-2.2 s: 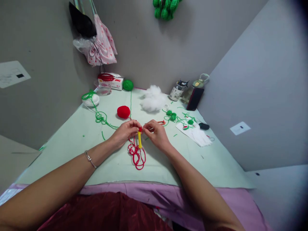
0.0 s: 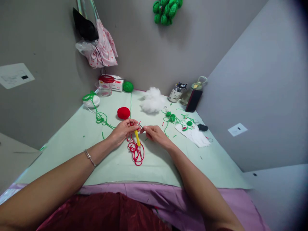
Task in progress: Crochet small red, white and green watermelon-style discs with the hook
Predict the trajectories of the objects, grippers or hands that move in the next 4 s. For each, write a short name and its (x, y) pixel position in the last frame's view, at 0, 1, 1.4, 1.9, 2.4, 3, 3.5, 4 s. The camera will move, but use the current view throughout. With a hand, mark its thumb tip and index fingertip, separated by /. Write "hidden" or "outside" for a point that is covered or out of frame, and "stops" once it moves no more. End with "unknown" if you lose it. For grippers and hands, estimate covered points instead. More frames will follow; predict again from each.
yellow-handled crochet hook: (137, 137) (161, 137) (160, 140) (161, 148) (161, 145) (171, 145) (173, 152) (197, 153)
small red crochet disc: (141, 129) (139, 126) (142, 132) (145, 141) (146, 141) (151, 144) (156, 145) (182, 153)
loose tangle of red yarn: (136, 151) (136, 151) (136, 151) (136, 151) (136, 151) (136, 151) (136, 151) (106, 123)
left hand: (140, 127)/(137, 123) (139, 127)/(139, 128) (145, 135)/(142, 133) (148, 138)/(145, 136) (147, 139)/(146, 136) (154, 146)/(153, 134) (153, 141)/(153, 140) (116, 125)/(117, 119)
right hand: (143, 126)/(141, 136) (149, 131)/(140, 127) (154, 136)/(147, 132) (147, 142)/(147, 139) (147, 142)/(149, 139) (156, 139)/(153, 139) (160, 142)/(163, 142) (186, 150)/(187, 152)

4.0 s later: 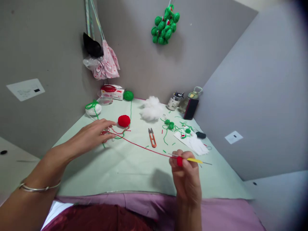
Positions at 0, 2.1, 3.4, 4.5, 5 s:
yellow-handled crochet hook: (193, 160) (183, 156) (185, 158) (170, 158) (182, 158)
small red crochet disc: (180, 161) (173, 157) (174, 161) (160, 166) (171, 164)
white yarn ball: (93, 109) (105, 29) hidden (134, 103) (134, 103)
loose tangle of red yarn: (108, 132) (128, 130) stops
left hand: (117, 133)/(118, 128) (85, 26)/(118, 39) (181, 58)/(203, 62) unknown
right hand: (183, 158)/(185, 160) (176, 154)/(175, 154) (178, 157)/(174, 159) (161, 160)/(157, 160) (173, 158)/(167, 156)

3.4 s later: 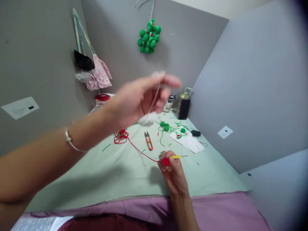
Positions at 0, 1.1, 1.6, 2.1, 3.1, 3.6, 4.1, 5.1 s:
yellow-handled crochet hook: (176, 157) (162, 159) (172, 157) (170, 158) (160, 157) (172, 174) (171, 194) (184, 168)
small red crochet disc: (166, 162) (153, 167) (162, 164) (160, 169) (148, 169) (151, 160) (155, 162) (148, 163)
right hand: (168, 157)/(166, 159) (153, 162)/(151, 162) (163, 159)/(159, 158) (160, 162)/(155, 162) (149, 162)/(149, 161) (156, 161)/(152, 157) (159, 167)/(154, 164) (170, 160)/(163, 161)

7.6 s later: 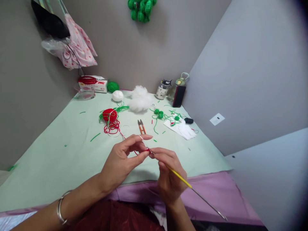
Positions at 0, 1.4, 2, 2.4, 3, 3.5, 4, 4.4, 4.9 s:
yellow-handled crochet hook: (179, 176) (179, 179) (180, 159) (179, 168) (181, 153) (182, 153) (185, 155) (186, 158) (183, 169)
small red crochet disc: (149, 151) (148, 150) (151, 151) (150, 151) (151, 153) (154, 159) (151, 157) (151, 155) (147, 156)
left hand: (149, 152)/(153, 139) (148, 149)/(150, 140) (155, 153)/(151, 132) (153, 153)/(152, 134) (145, 137)/(155, 136) (150, 144)/(159, 144) (144, 143)/(151, 142) (145, 143)/(153, 141) (146, 141)/(151, 140)
right hand: (160, 161)/(152, 157) (159, 163)/(153, 158) (165, 152)/(157, 152) (162, 155)/(155, 152) (167, 150)/(161, 151) (170, 151)/(163, 156) (169, 153)/(162, 156) (170, 154)/(163, 156) (162, 159)/(152, 160)

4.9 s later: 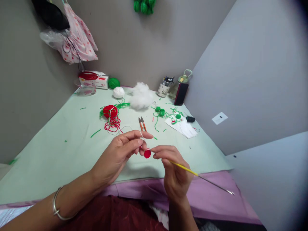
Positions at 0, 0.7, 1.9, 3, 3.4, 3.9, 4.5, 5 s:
yellow-handled crochet hook: (184, 168) (183, 184) (189, 168) (175, 168) (161, 185) (187, 157) (179, 163) (181, 156)
left hand: (147, 138)/(152, 137) (150, 151)/(155, 137) (148, 145)/(152, 133) (148, 150)/(153, 140) (155, 153)/(155, 139) (150, 149)/(152, 136) (153, 147)/(155, 138) (152, 150)/(156, 138)
right hand: (163, 157)/(153, 158) (160, 164)/(154, 159) (171, 161)/(162, 158) (156, 154)/(150, 150) (152, 160)/(150, 154) (169, 152)/(161, 153) (162, 152)/(156, 148) (164, 149)/(157, 148)

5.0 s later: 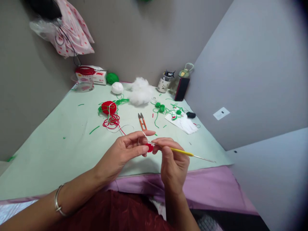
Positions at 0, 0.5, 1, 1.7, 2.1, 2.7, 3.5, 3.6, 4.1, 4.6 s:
yellow-handled crochet hook: (181, 152) (187, 151) (179, 178) (187, 164) (167, 182) (180, 160) (181, 150) (181, 147) (188, 152) (158, 184)
right hand: (164, 145)/(156, 144) (171, 148)/(162, 147) (160, 156)/(154, 152) (164, 154)/(155, 153) (157, 158)/(151, 151) (160, 148)/(154, 146) (163, 144)/(157, 144) (167, 143)/(159, 144) (171, 148)/(162, 149) (152, 158)/(146, 152)

